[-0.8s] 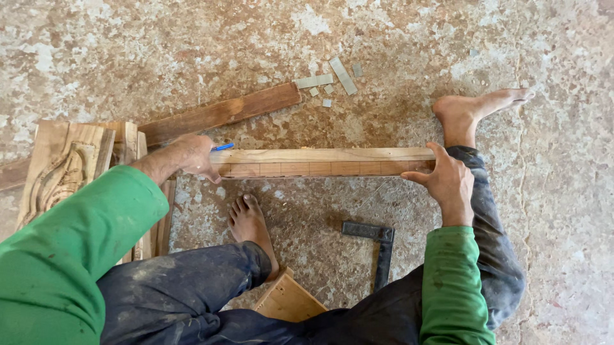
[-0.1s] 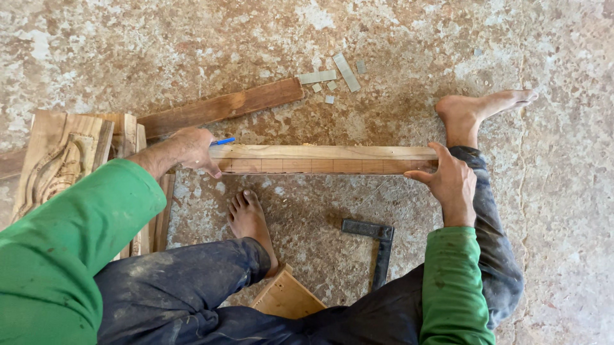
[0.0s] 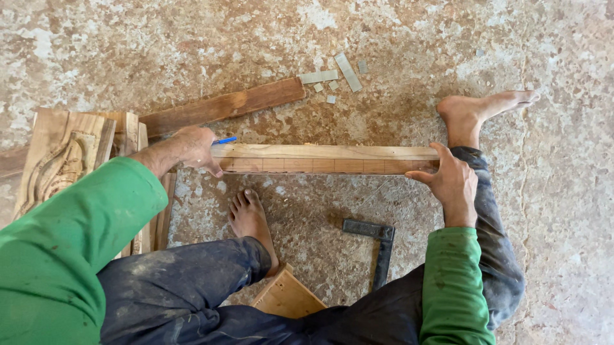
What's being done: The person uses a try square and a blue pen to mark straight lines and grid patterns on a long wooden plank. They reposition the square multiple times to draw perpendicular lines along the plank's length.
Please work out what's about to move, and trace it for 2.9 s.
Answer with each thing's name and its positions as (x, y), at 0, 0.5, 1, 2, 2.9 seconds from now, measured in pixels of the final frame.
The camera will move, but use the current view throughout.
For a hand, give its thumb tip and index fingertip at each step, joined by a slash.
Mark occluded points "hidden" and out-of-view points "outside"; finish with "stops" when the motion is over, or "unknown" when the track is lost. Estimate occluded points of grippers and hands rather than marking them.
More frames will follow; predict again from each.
blue pen: (224, 141) (226, 142) (228, 142) (228, 143) (215, 131)
left hand: (223, 181)/(205, 153) (212, 183)/(205, 157) (217, 177)/(206, 149) (215, 176)/(206, 149) (220, 142)/(205, 151)

